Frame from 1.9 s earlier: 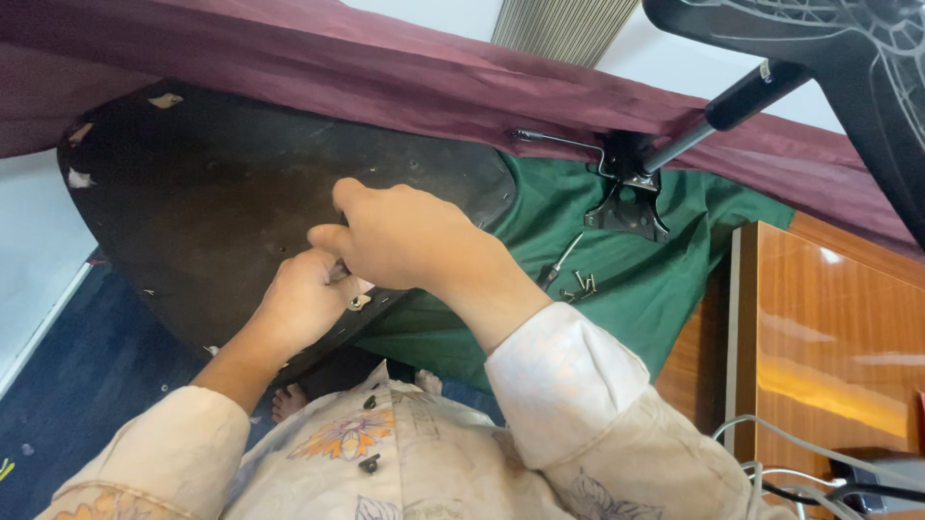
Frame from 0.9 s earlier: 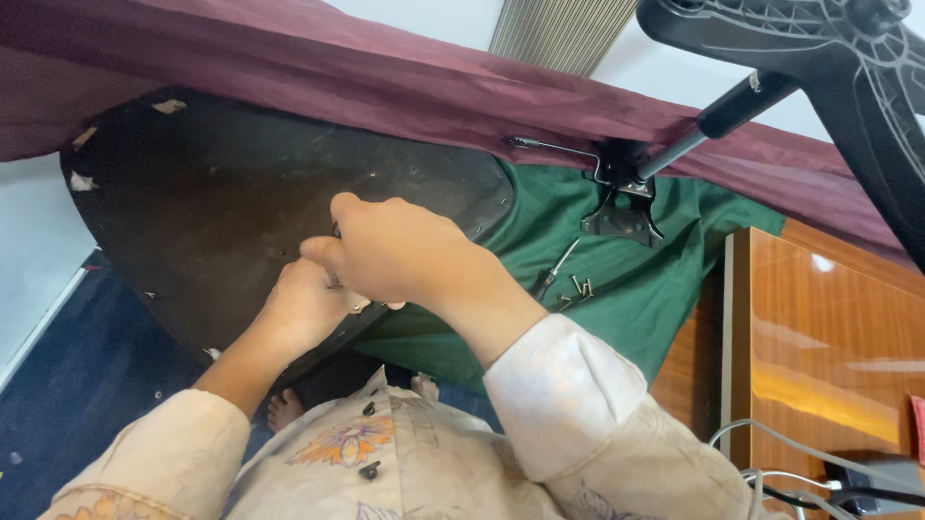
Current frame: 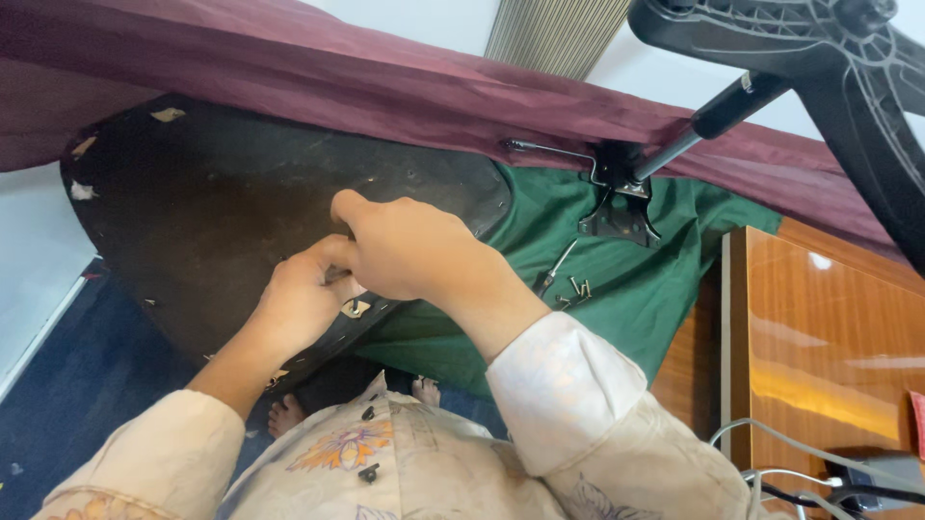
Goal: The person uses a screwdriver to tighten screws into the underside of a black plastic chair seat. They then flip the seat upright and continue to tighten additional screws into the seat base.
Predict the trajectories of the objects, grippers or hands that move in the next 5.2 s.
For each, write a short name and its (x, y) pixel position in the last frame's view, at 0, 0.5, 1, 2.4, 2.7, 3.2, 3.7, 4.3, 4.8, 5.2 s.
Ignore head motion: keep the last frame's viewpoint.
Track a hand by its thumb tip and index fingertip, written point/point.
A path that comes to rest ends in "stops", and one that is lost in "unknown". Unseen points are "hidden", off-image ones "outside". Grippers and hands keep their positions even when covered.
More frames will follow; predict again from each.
black-handled screwdriver: (340, 260) (336, 275) (341, 276) (309, 243) (310, 247) (310, 247) (312, 243) (313, 229) stops
left hand: (365, 281)/(357, 254) (368, 284)/(361, 258) (369, 291)/(365, 263) (427, 431)/(428, 423) (426, 434)/(426, 428) (438, 428)/(423, 426) (442, 436)/(437, 429) (439, 427)/(429, 421) (449, 421)/(435, 415) (445, 409)/(434, 400)
right hand: (329, 252)/(348, 231) (345, 265)/(335, 260) (356, 277)/(345, 259) (320, 263)/(296, 219) (305, 269)/(291, 228) (319, 260)/(278, 227) (291, 264)/(279, 221) (314, 253)/(288, 211) (300, 256)/(275, 210) (312, 243)/(283, 196)

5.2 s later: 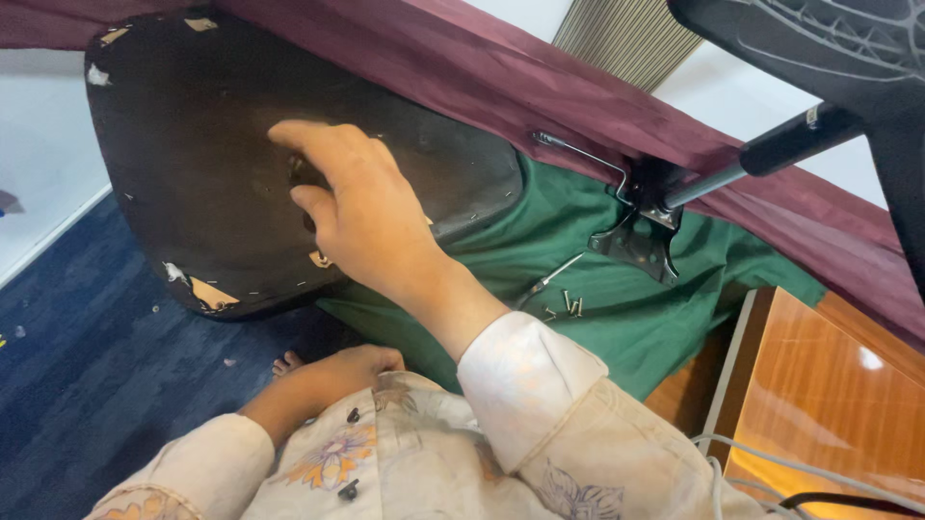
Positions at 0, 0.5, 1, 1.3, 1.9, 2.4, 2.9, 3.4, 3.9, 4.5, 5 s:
black-handled screwdriver: (305, 185) (292, 208) (294, 188) (289, 189) (298, 184) (297, 188) (288, 186) (277, 183) (297, 179) (329, 180) (340, 190)
left hand: (401, 397)/(392, 386) (394, 411)/(394, 413) (387, 426)/(391, 416) (387, 422)/(396, 405) (389, 426)/(387, 415) (386, 408)/(392, 397) (381, 377)/(377, 368) (312, 225)/(300, 203) (324, 232)/(302, 228) (354, 231)/(336, 216) (361, 243)/(344, 229)
right hand: (299, 198)/(279, 142) (285, 206)/(266, 185) (283, 201)/(265, 168) (276, 200)/(258, 162) (273, 204)/(274, 163) (262, 208)/(266, 173) (278, 179)/(266, 145) (285, 172)/(254, 143) (269, 186)/(280, 140) (304, 172)/(322, 154) (314, 192)/(342, 170)

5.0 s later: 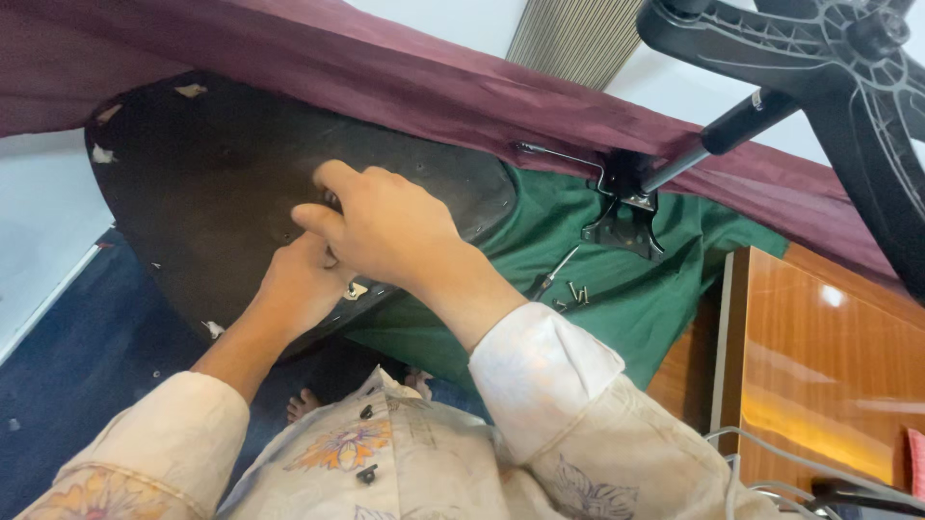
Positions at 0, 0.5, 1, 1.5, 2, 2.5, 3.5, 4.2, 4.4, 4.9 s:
black-handled screwdriver: (331, 211) (339, 229) (351, 234) (349, 242) (345, 250) (342, 226) (344, 239) (339, 251) (338, 250) (336, 259)
left hand: (359, 259)/(342, 248) (369, 263)/(362, 261) (370, 261)/(360, 246) (374, 265)/(360, 247) (371, 269)/(368, 251) (369, 260)/(364, 251) (367, 263)/(355, 244) (363, 265)/(365, 245) (361, 267)/(356, 254) (365, 273)/(362, 264)
right hand: (304, 216)/(328, 191) (331, 232)/(335, 210) (356, 246)/(344, 224) (350, 251)/(353, 231) (342, 228)/(374, 205) (327, 219)/(358, 195) (338, 233)/(366, 212) (353, 267)/(341, 238) (332, 236)/(354, 204) (322, 238)/(351, 216)

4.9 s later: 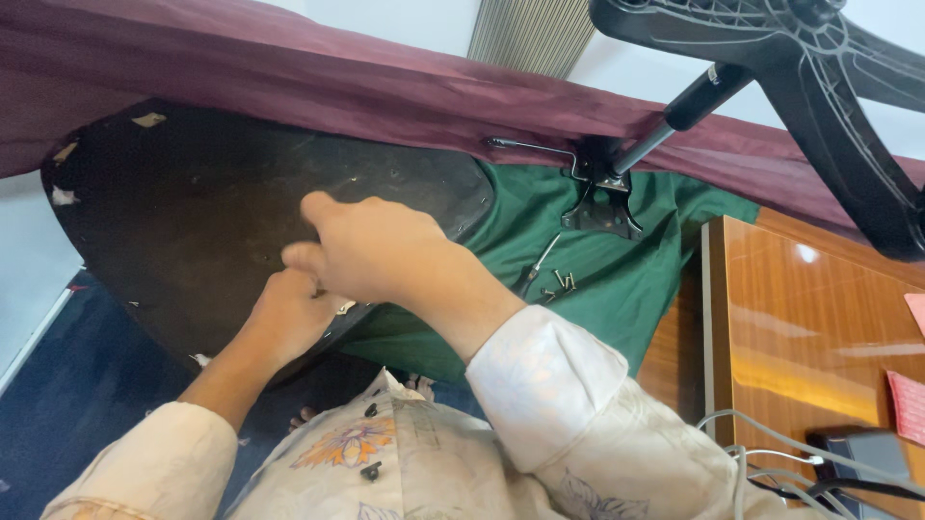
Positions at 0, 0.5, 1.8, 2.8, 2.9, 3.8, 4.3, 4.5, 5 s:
left hand: (352, 290)/(348, 280) (347, 279)/(348, 244) (352, 286)/(345, 256) (345, 287)/(340, 257) (346, 285)/(341, 265) (351, 283)/(344, 261) (348, 280)/(343, 247) (347, 281)/(340, 264) (345, 283)/(338, 265)
right hand: (298, 263)/(326, 237) (310, 265)/(330, 238) (325, 275)/(322, 248) (316, 272)/(325, 249) (315, 275)/(324, 248) (326, 269)/(329, 240) (318, 268)/(322, 232) (312, 278)/(311, 248) (303, 259)/(313, 239)

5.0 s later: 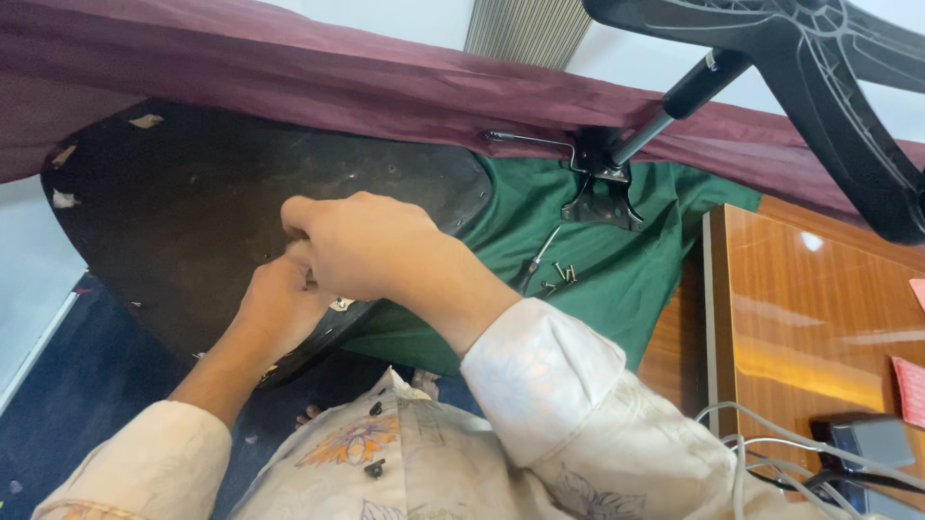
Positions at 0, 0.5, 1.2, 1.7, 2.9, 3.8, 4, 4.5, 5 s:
black-handled screwdriver: (309, 272) (310, 270) (305, 277) (299, 252) (304, 261) (307, 262) (307, 260) (308, 272) (325, 292)
left hand: (341, 283)/(333, 264) (342, 282)/(337, 261) (342, 283)/(332, 266) (336, 279)/(322, 277) (348, 281)/(328, 262) (341, 292)/(331, 281) (344, 293)/(321, 280) (347, 291)/(338, 283) (358, 296)/(345, 303)
right hand: (296, 258)/(306, 238) (298, 268)/(302, 242) (286, 261)/(295, 258) (284, 256)/(306, 236) (277, 246)/(306, 232) (281, 259)/(287, 228) (291, 252)/(314, 233) (286, 260)/(314, 242) (286, 272)/(327, 254)

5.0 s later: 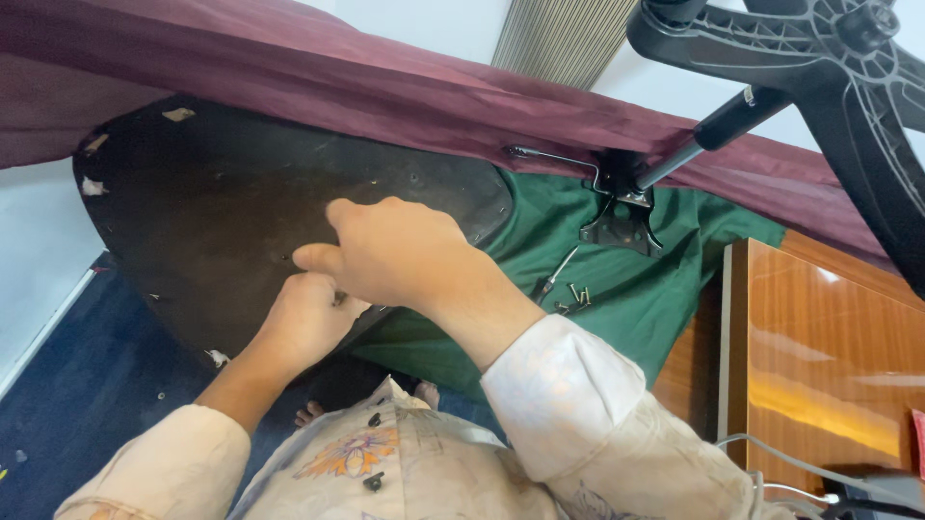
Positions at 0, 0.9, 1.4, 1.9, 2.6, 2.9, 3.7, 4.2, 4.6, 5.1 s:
black-handled screwdriver: (340, 286) hidden hidden (366, 250) (296, 240) (292, 224) (300, 234) (296, 231) (288, 242) (295, 232)
left hand: (371, 292)/(356, 299) (383, 325)/(385, 288) (398, 331)/(402, 288) (391, 303)/(382, 294) (335, 270)/(318, 257) (331, 270)/(315, 256) (328, 269)/(297, 234) (327, 263)/(304, 248) (318, 267)/(300, 247) (322, 265)/(307, 237)
right hand: (308, 262)/(346, 248) (364, 268)/(359, 255) (408, 273)/(410, 217) (358, 269)/(376, 228) (274, 259)/(275, 208) (285, 235)/(274, 194) (276, 234)/(274, 200) (285, 240)/(268, 204) (278, 252)/(260, 223) (276, 242)/(271, 207)

